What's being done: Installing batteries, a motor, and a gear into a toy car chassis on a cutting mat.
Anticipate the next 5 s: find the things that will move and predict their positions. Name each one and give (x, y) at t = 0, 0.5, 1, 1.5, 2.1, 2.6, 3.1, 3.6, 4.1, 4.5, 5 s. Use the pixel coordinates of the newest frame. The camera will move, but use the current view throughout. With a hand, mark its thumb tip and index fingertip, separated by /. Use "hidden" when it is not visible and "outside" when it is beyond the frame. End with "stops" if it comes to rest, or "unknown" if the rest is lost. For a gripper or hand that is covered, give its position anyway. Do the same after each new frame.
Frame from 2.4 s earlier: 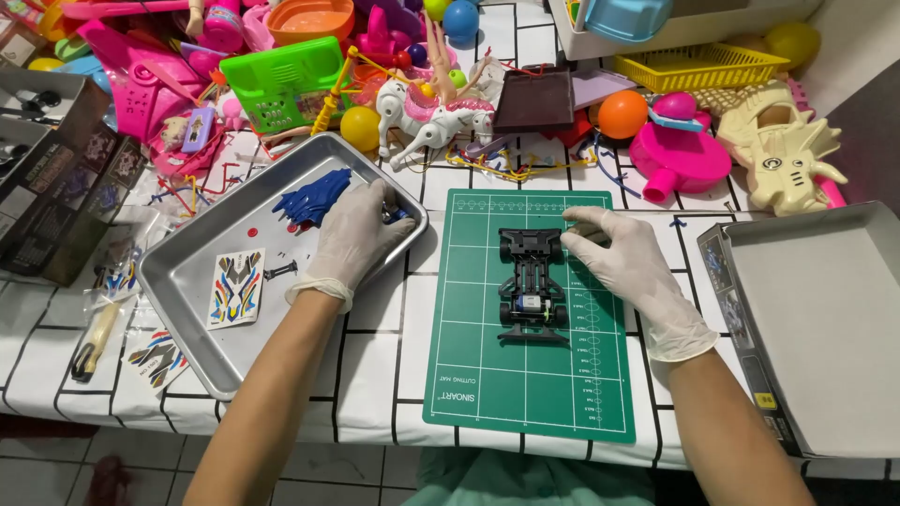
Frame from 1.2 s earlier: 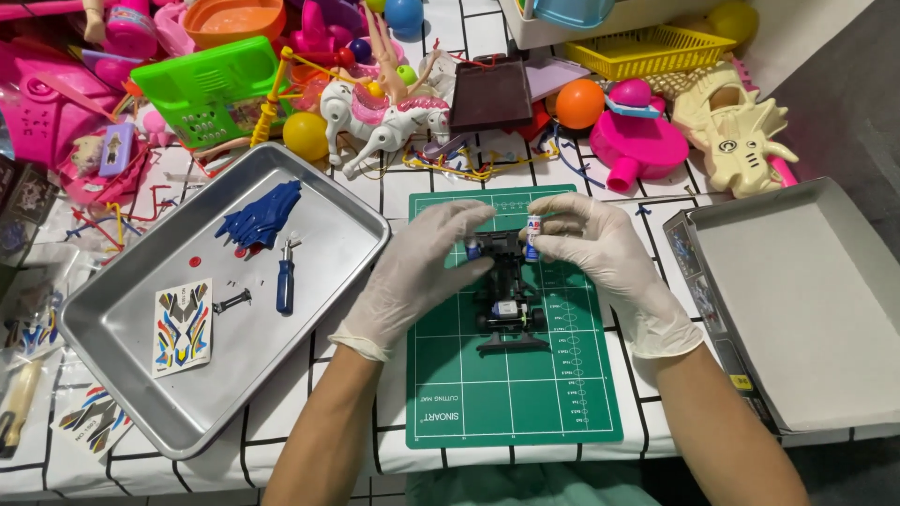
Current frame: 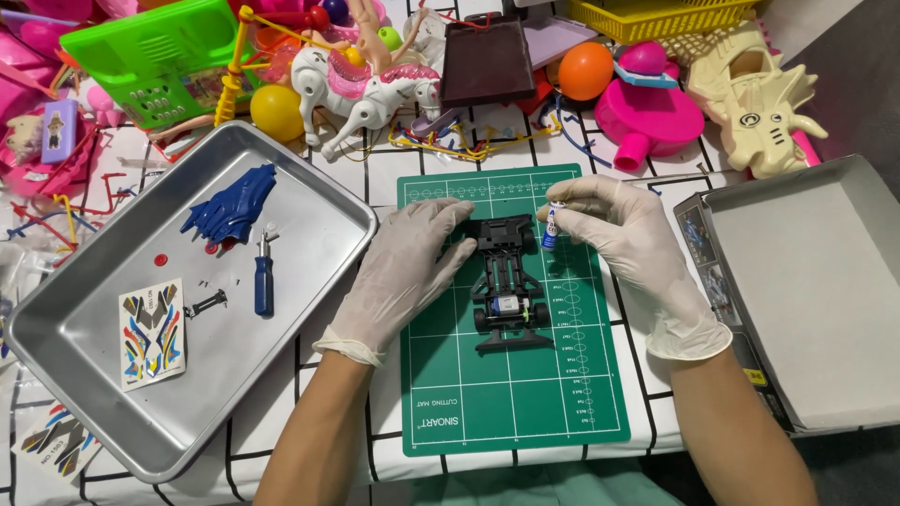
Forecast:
blue and white AA battery: (551, 226) (542, 231) (520, 284) (512, 272) (510, 269) (508, 263) stops
left hand: (471, 246)/(469, 213) (480, 253)/(486, 218) (482, 262)/(489, 222) (482, 263)/(489, 221) (491, 280)/(490, 225) (489, 292)/(497, 274) (497, 315)/(509, 283) (498, 323)/(510, 294) (503, 325)/(505, 274) (501, 325)/(509, 287) (502, 322)/(513, 284)
right hand: (551, 215)/(544, 187) (544, 243)/(537, 196) (528, 314)/(502, 262) (519, 301)/(511, 271) (521, 293)/(509, 276) (522, 281)/(508, 271) (525, 277)/(512, 269) (523, 281)/(512, 277) (522, 278)/(510, 273) stops

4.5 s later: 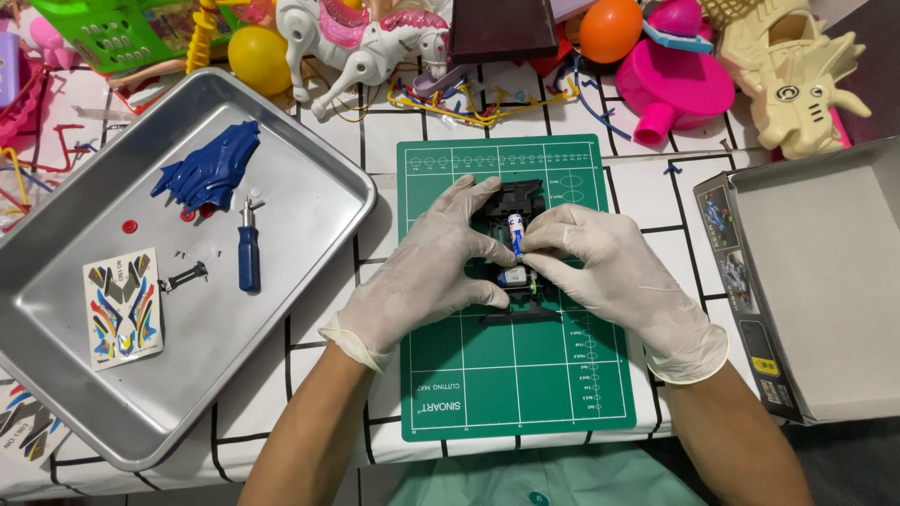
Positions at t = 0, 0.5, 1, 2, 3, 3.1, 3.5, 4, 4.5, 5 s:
blue and white AA battery: hidden hidden hidden hidden hidden hidden (455, 251) (449, 238) (532, 236) (565, 208)
left hand: (508, 307)/(517, 267) (510, 304)/(522, 263) (511, 302)/(523, 265) (509, 322)/(504, 233) (510, 320)/(504, 233) (509, 321)/(503, 235) (465, 235)/(473, 207) (455, 266)/(466, 203) (538, 274)/(560, 194) (479, 224)/(463, 174)
right hand: (528, 257)/(513, 250) (533, 257)/(518, 248) (530, 261)/(520, 254) (531, 255)/(521, 263) (525, 258)/(514, 258) (526, 257)/(512, 255) (528, 257)/(516, 257) (546, 230)/(536, 224) (530, 255)/(536, 182) (555, 215)/(559, 166)

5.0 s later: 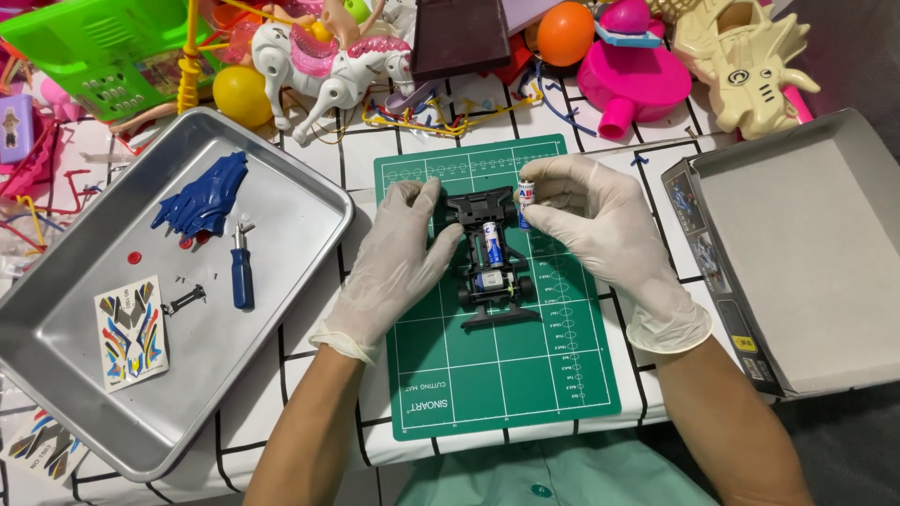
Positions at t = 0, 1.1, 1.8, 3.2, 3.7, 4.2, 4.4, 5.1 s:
blue and white AA battery: (492, 243) (498, 254) (491, 238) (486, 230) stops
blue and white AA battery: (526, 204) (509, 224) (482, 259) (472, 239) stops
left hand: (454, 227)/(437, 182) (482, 252)/(460, 196) (478, 243)/(462, 205) (477, 238)/(466, 196) (473, 233)/(459, 198) stops
right hand: (520, 212)/(519, 165) (513, 226)/(505, 196) (495, 280)/(490, 271) (488, 258)/(474, 261) (482, 252)/(475, 258) (485, 250)/(475, 263) (492, 247)/(479, 260) (481, 246)/(474, 250)

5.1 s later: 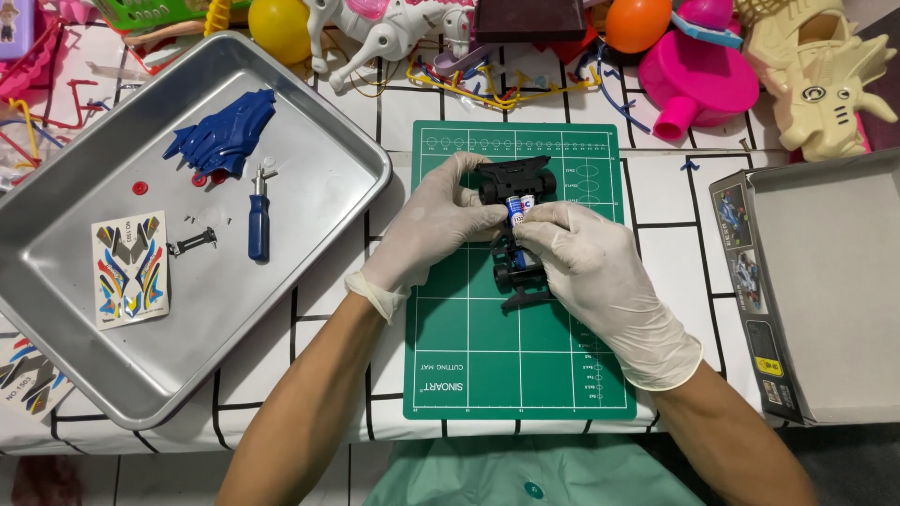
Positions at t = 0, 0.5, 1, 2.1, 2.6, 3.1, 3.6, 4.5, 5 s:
black toy car chassis: (520, 232) (519, 231) (525, 225) (551, 211) (552, 217) (555, 229) (558, 235) (560, 239) (563, 241)
blue and white AA battery: (529, 209) (528, 209) (535, 203) (561, 210) (563, 212) (566, 223) (566, 230) stops
blue and white AA battery: (515, 216) (514, 216) (519, 209) (543, 209) (545, 209) (549, 219) (549, 228) stops
left hand: (511, 214)/(498, 180) (510, 213)/(499, 179) (531, 227)/(504, 177) (588, 236)/(572, 204) (579, 244)/(559, 194) (581, 247)/(558, 221) (594, 249)/(573, 224) (592, 252)/(568, 232) (588, 252)/(566, 224)
right hand: (523, 232)/(516, 235) (522, 230)/(515, 235) (538, 221)/(523, 237) (546, 215)/(571, 137) (556, 209)/(586, 130) (553, 208)/(578, 145) (547, 211)/(566, 153) (545, 209)/(568, 143) (544, 216)/(563, 156)

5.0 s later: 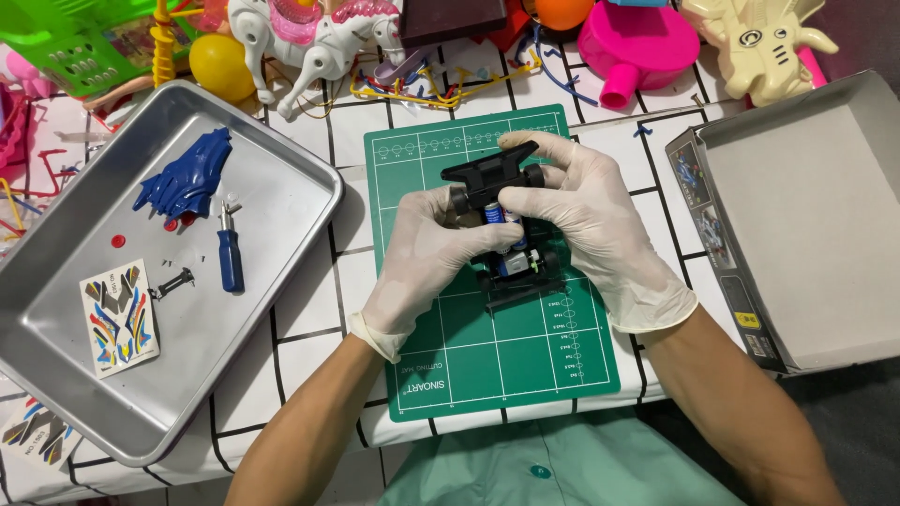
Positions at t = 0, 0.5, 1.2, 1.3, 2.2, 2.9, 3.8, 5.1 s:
black toy car chassis: (508, 228) (505, 224) (507, 229) (505, 226) (505, 226) (505, 233) (511, 234) (491, 214)
blue and white AA battery: (513, 222) (515, 218) (516, 225) (514, 221) (514, 220) (514, 227) (521, 230) (500, 206)
blue and white AA battery: (496, 221) (497, 216) (497, 222) (496, 219) (495, 218) (497, 226) (503, 228) (481, 205)
left hand: (532, 235)/(512, 210) (535, 233)/(514, 213) (534, 236)/(516, 217) (535, 233)/(516, 214) (529, 235)/(512, 209) (520, 240)/(504, 234) (529, 242)/(517, 230) (506, 217)/(500, 196)
right hand: (480, 207)/(494, 145) (488, 205)/(501, 134) (485, 199)/(492, 126) (489, 196)/(492, 126) (501, 191)/(496, 127) (510, 206)/(493, 133) (525, 205)/(491, 127) (509, 198)/(495, 129)

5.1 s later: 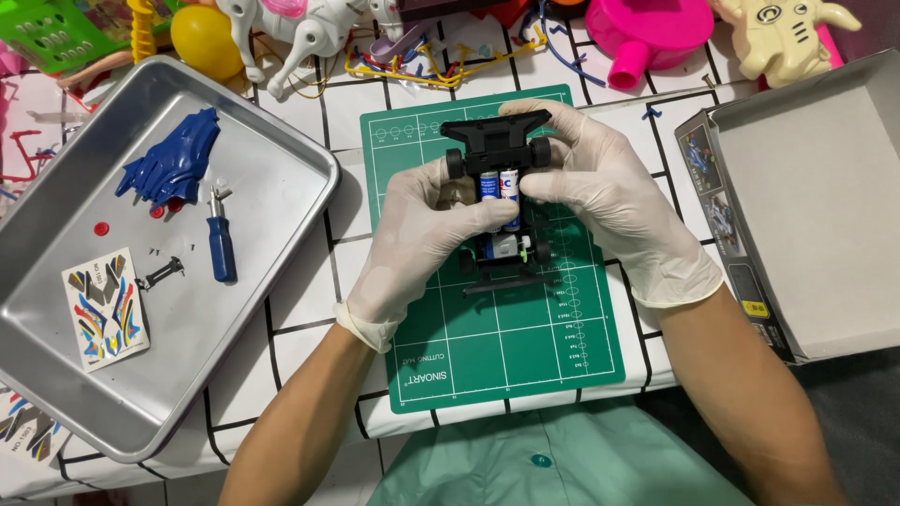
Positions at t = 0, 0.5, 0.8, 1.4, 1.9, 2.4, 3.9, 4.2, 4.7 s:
black toy car chassis: (499, 201) (498, 197) (479, 181) (455, 172) (452, 180) (457, 183) (458, 186) (457, 186) (445, 179)
blue and white AA battery: (509, 193) (508, 188) (487, 167) (460, 152) (459, 159) (465, 163) (464, 165) (462, 163) (448, 159)
blue and white AA battery: (489, 191) (488, 187) (469, 169) (445, 155) (445, 163) (450, 167) (450, 170) (449, 168) (436, 163)
left hand: (517, 205)/(508, 182) (511, 195)/(506, 173) (491, 175)/(488, 150) (465, 158)/(465, 157) (471, 165)/(469, 162) (484, 165)/(473, 169) (479, 169)/(466, 171) (482, 169)/(468, 171) (468, 156)/(458, 157)
right hand: (519, 184)/(504, 110) (518, 181)/(507, 109) (528, 154)/(532, 105) (471, 244)/(465, 183) (469, 231)/(470, 197) (472, 220)/(481, 220) (474, 226)/(492, 218) (480, 227)/(485, 217) (464, 242)/(453, 185)

